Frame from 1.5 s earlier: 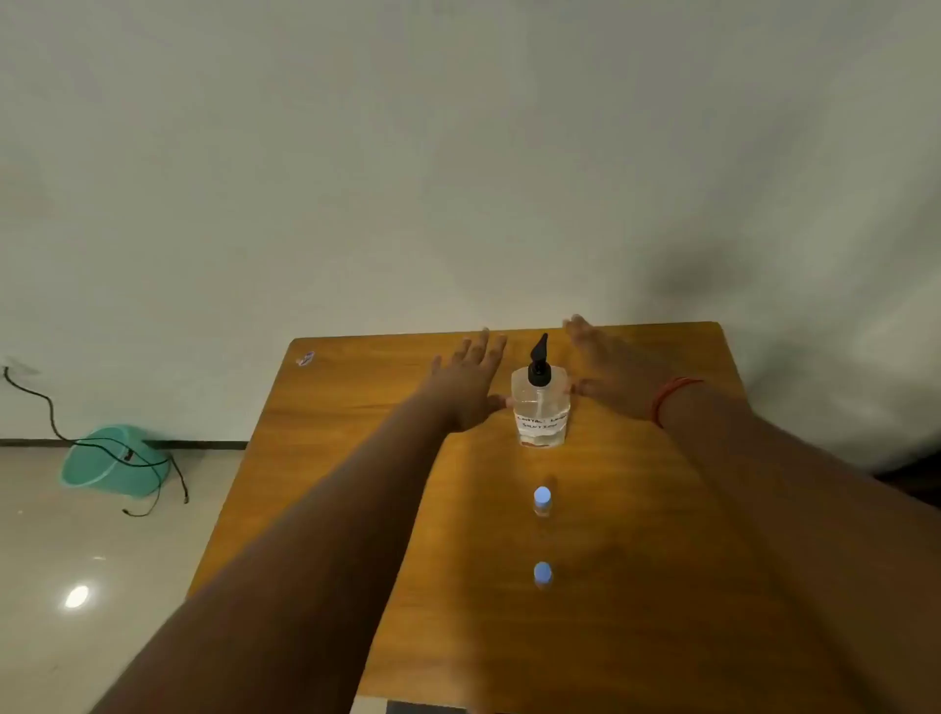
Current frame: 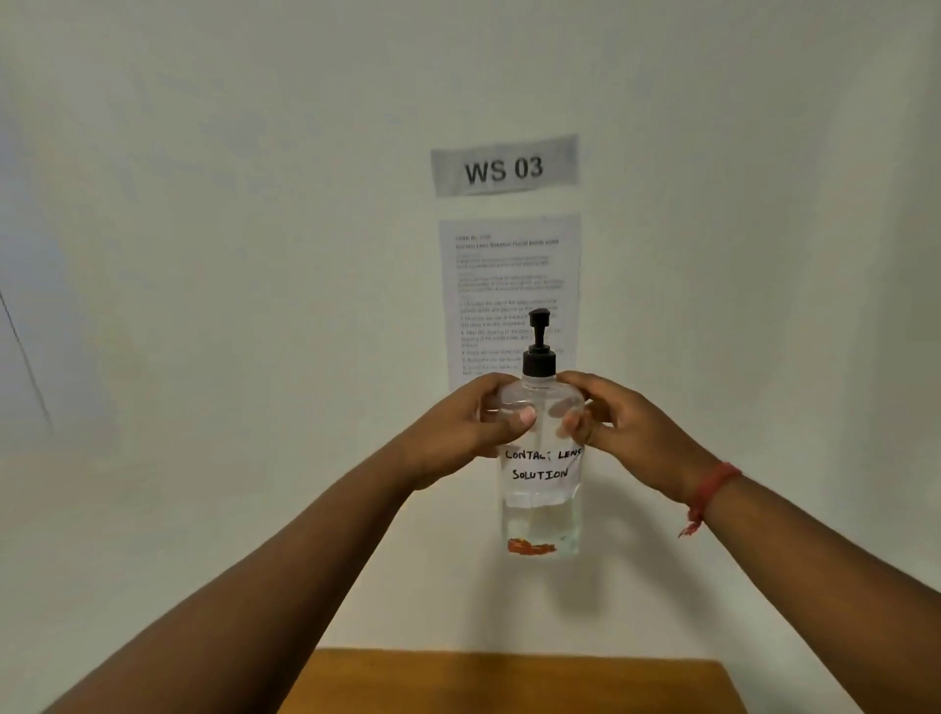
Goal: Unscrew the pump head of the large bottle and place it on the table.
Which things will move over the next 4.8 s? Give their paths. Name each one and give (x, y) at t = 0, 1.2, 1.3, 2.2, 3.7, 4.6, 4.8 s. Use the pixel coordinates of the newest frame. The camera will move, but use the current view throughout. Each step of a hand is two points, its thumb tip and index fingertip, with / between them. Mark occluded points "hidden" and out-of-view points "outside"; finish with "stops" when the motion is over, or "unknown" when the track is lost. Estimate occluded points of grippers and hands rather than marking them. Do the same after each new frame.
large clear labeled bottle: (541, 468) (534, 331) (536, 333) (546, 360) (554, 369) (547, 363) (547, 360)
black pump head with tube: (540, 356) (526, 162) (527, 164) (532, 179) (540, 190) (536, 179) (535, 178)
left hand: (540, 413)/(531, 391) (524, 232)/(524, 231) (525, 233)/(524, 232) (531, 255)/(522, 247) (538, 267)/(529, 257) (535, 258)/(526, 252) (532, 257)/(525, 251)
right hand: (561, 414)/(548, 379) (513, 158)/(514, 165) (518, 162)/(513, 164) (539, 177)/(528, 172) (544, 195)/(550, 184) (537, 173)/(542, 160) (542, 177)/(538, 164)

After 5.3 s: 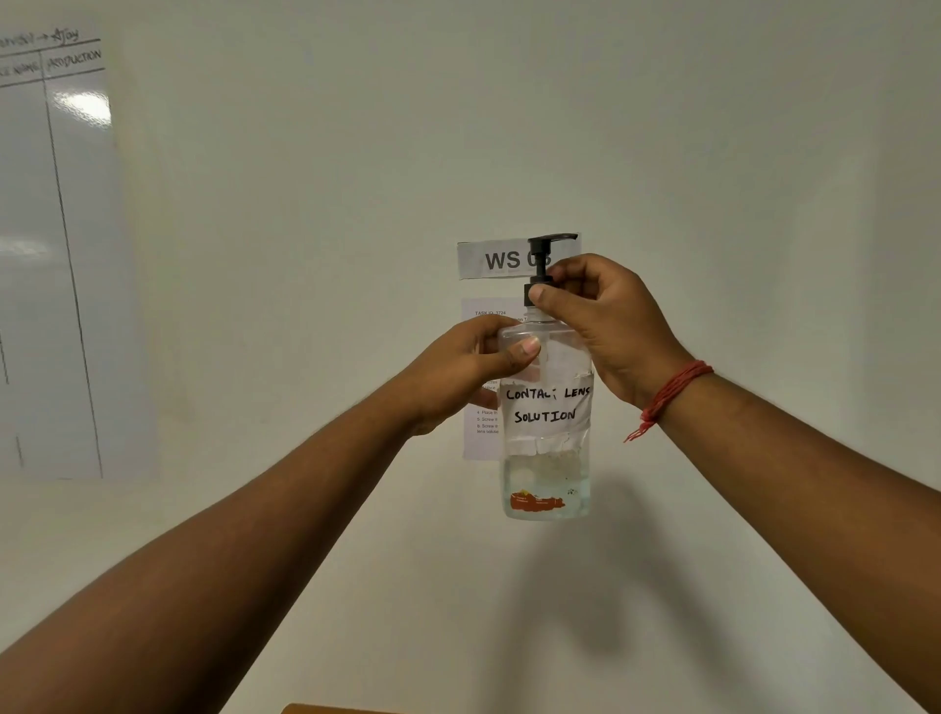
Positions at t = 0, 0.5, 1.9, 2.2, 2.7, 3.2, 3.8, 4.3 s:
large clear labeled bottle: (545, 420) (547, 418) (534, 423) (531, 424) (530, 429) (526, 450) (512, 494) (522, 540)
black pump head with tube: (538, 287) (541, 286) (524, 293) (521, 294) (524, 302) (537, 282) (625, 227) (619, 406)
left hand: (538, 343)/(532, 336) (539, 342)/(534, 335) (523, 348)/(521, 338) (521, 351)/(519, 343) (521, 359)/(519, 348) (527, 384)/(518, 370) (513, 444)/(504, 425) (519, 500)/(508, 480)
right hand: (534, 291)/(544, 280) (531, 289)/(549, 280) (537, 290)/(529, 278) (527, 296)/(532, 285) (525, 312)/(532, 297) (539, 281)/(534, 267) (625, 223)/(641, 211) (616, 403)/(629, 394)

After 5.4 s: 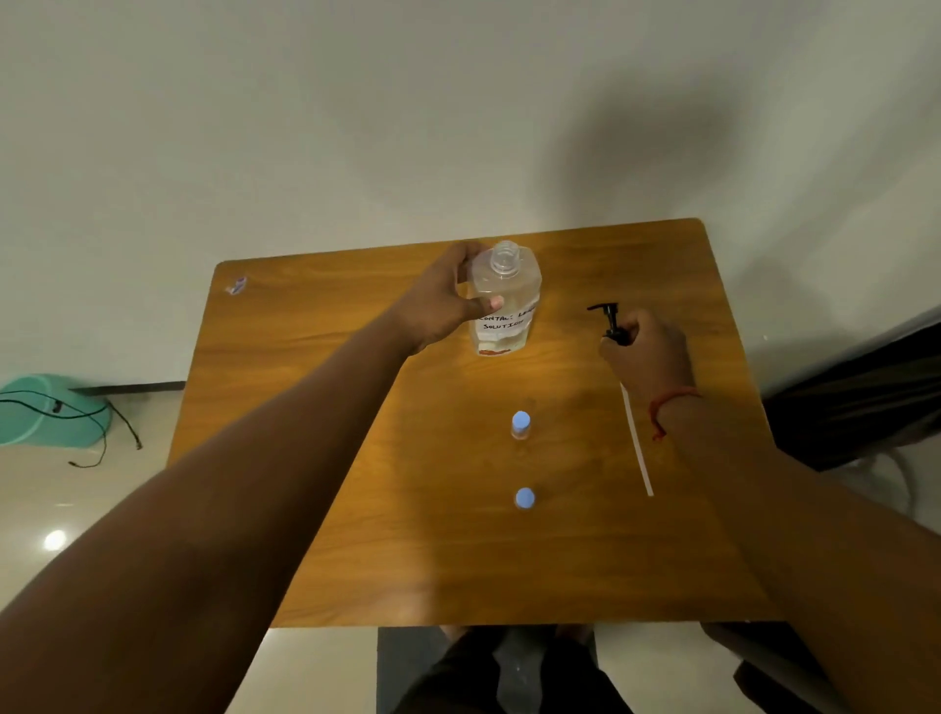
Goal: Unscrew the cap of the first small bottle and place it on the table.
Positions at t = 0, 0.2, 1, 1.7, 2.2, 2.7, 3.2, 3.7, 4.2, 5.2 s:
large clear labeled bottle: (504, 302) (512, 315) (515, 317) (515, 322) (515, 322) (515, 322) (515, 322) hidden hidden hidden
black pump head with tube: (620, 346) (624, 382) (629, 395) (619, 399) (619, 399) (619, 399) hidden hidden hidden hidden
small clear bottle: (520, 433) (520, 433) (520, 433) (520, 433) (524, 415) (537, 276) hidden hidden hidden hidden
small blue cap: (520, 421) (520, 421) (520, 421) (520, 421) (527, 397) (545, 219) hidden hidden hidden hidden
left hand: (499, 305)/(490, 256) (505, 320)/(495, 272) (506, 330)/(485, 268) (499, 428)/(500, 394) (515, 408)/(527, 388) (531, 241)/(544, 228) unknown
right hand: (606, 341)/(616, 333) (610, 379)/(621, 368) (611, 387)/(630, 380) (518, 434)/(520, 399) (519, 408)/(520, 389) (544, 228)/(533, 203) unknown

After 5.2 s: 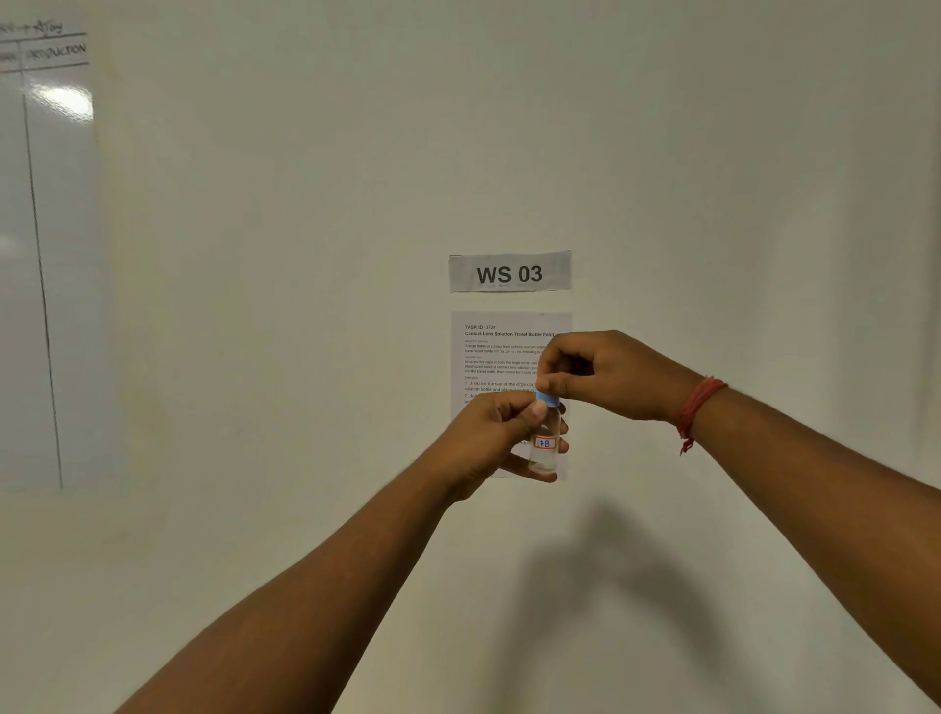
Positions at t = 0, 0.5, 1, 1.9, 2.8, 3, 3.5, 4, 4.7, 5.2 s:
small clear bottle: (544, 440) (535, 444) (529, 441) (530, 441) (526, 444) (525, 445) (526, 445) stops
small blue cap: (547, 395) (536, 397) (527, 394) (525, 392) (523, 399) (523, 398) (524, 399) (525, 397) stops
left hand: (541, 402)/(559, 412) (531, 404)/(549, 415) (525, 403)/(543, 411) (525, 404)/(541, 417) (522, 405)/(539, 419) (523, 407)/(540, 419) (523, 406)/(541, 417) (524, 407)/(543, 420) (530, 412)/(547, 429) (525, 414)/(544, 420)
right hand: (538, 377)/(542, 380) (529, 384)/(528, 382) (523, 383)/(521, 376) (522, 383)/(513, 377) (516, 383)/(515, 385) (518, 384)/(509, 384) (519, 382)/(511, 381) (522, 389)/(518, 387) (525, 389)/(520, 385) (532, 386)/(523, 375)

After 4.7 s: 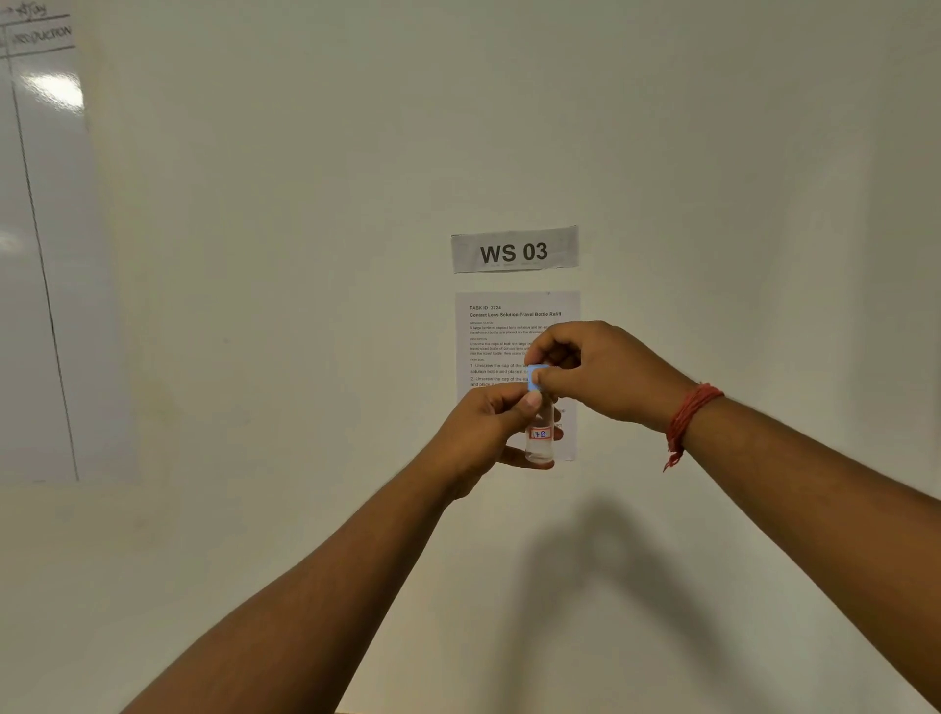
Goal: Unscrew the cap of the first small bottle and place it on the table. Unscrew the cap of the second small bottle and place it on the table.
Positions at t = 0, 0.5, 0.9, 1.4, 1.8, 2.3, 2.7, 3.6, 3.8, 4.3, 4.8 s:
small clear bottle: (540, 430) (542, 430) (543, 469) (548, 616) outside outside outside stops
small blue cap: (537, 378) (540, 372) (555, 417) (572, 583) outside outside outside outside stops
left hand: (539, 393)/(557, 409) (535, 395)/(554, 400) (538, 437)/(555, 442) (541, 603)/(551, 595) outside outside outside outside outside outside outside
right hand: (534, 369)/(529, 365) (541, 366)/(531, 354) (555, 410)/(549, 402) (572, 584)/(564, 570) outside outside outside outside outside outside outside

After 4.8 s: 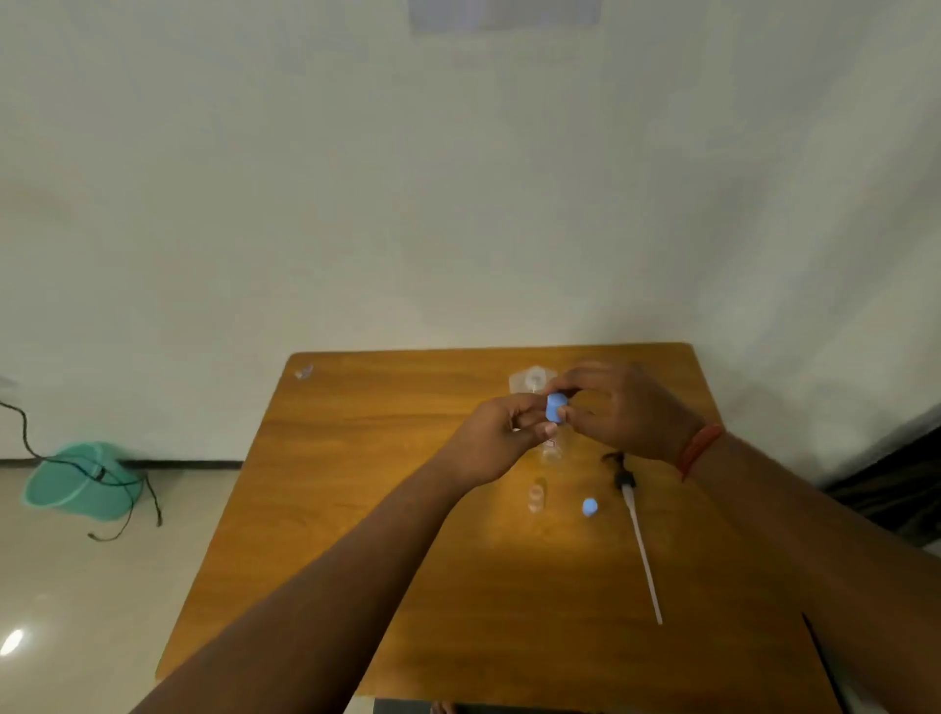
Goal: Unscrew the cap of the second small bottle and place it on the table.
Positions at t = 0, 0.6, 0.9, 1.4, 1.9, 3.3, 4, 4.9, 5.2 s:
small clear bottle: (553, 439) (600, 30) outside outside outside outside outside outside outside
small blue cap: (556, 406) outside outside outside outside hidden hidden hidden hidden
left hand: (549, 426)/(558, 414) outside outside outside outside outside outside outside outside
right hand: (563, 409)/(548, 390) outside outside outside outside outside unknown

